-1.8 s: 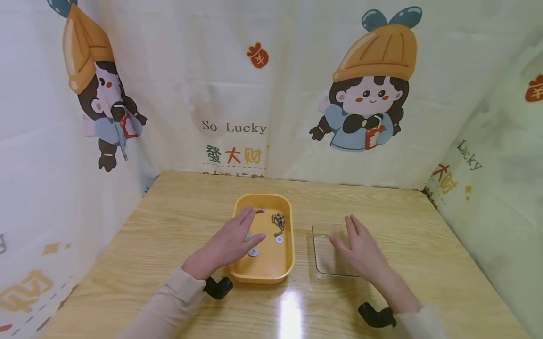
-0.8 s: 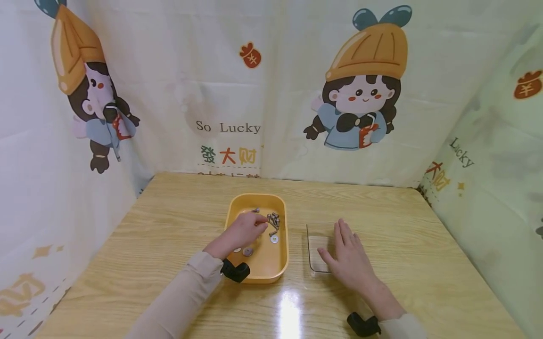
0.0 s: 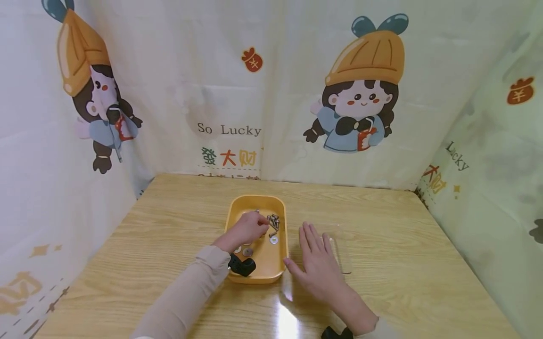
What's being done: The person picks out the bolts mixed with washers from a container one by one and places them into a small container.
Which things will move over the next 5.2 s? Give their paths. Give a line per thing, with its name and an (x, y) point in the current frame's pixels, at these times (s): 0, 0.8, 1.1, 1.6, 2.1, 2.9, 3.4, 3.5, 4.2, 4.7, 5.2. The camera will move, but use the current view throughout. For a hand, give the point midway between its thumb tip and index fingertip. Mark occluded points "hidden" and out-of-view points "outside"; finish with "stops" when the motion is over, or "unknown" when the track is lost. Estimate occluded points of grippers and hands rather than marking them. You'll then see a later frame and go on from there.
small metal bolt: (273, 234) (273, 234) (276, 236) (277, 234) (279, 232) (278, 231) (279, 229) (280, 228) (287, 225) (302, 225) (314, 231)
left hand: (268, 229) (273, 233) (278, 235) (280, 232) (282, 231) (280, 229) (282, 225) (282, 224) (291, 220) (306, 221) (320, 227)

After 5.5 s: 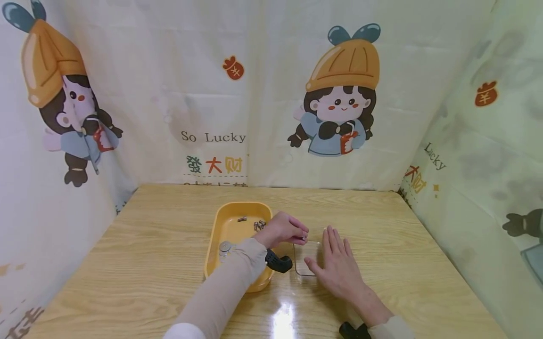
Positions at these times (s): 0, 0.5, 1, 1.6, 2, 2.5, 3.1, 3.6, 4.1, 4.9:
small metal bolt: (304, 238) (309, 245) (311, 248) (318, 248) stops
left hand: (308, 235) (312, 240) (313, 244) (312, 238) (303, 229) (282, 219) (249, 214) (238, 213) stops

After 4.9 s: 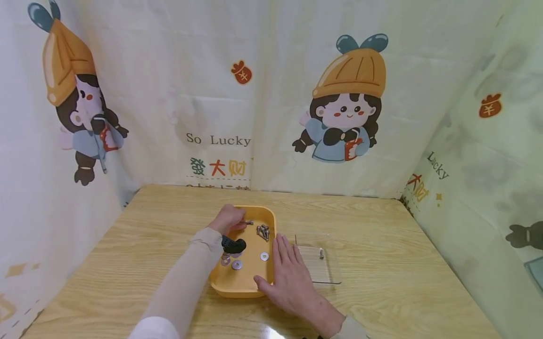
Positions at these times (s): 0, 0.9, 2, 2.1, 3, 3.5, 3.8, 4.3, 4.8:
small metal bolt: (249, 223) (261, 225) (268, 232) (268, 231) (269, 234) (269, 232) (269, 231) (268, 229) (275, 224)
left hand: (241, 216) (259, 221) (269, 233) (269, 233) (272, 229) (272, 227) (270, 227) (270, 226) (277, 219)

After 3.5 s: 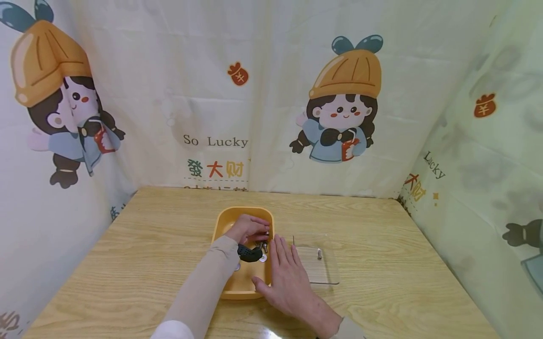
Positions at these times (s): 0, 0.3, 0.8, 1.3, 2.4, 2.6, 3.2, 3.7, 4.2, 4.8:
small metal bolt: (266, 234) (266, 232) (266, 230) (273, 225) (302, 235) (304, 238) (307, 244) (310, 247) (318, 256) (318, 256)
left hand: (269, 228) (268, 228) (268, 227) (275, 220) (306, 231) (308, 235) (311, 241) (314, 245) (315, 245) (313, 238)

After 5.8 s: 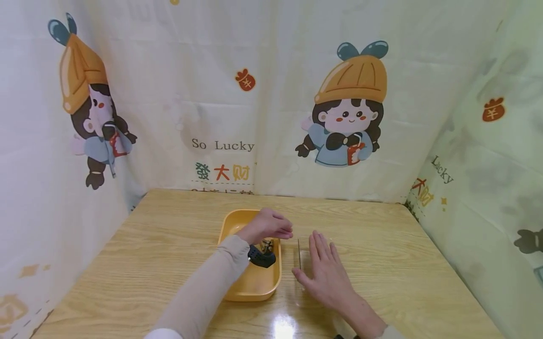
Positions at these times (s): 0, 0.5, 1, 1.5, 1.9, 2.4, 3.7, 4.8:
left hand: (293, 227) (279, 228) (270, 232) (267, 242) (268, 245) (270, 246) (274, 247) (273, 239)
right hand: (303, 254) (291, 255) (279, 258) unknown

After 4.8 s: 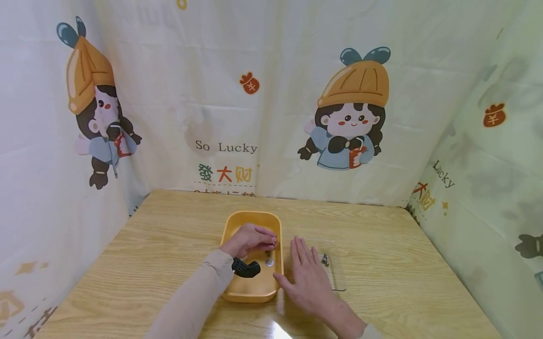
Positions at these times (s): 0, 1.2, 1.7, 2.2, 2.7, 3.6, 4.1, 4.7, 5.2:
small metal bolt: (274, 245) (290, 241) (298, 244) (310, 248) (314, 251) (320, 259) (323, 264) (323, 274) hidden
left hand: (275, 240) (293, 236) (302, 238) (314, 243) (319, 247) (323, 257) (324, 263) (323, 254) (315, 245)
right hand: (283, 260) (308, 258) unknown

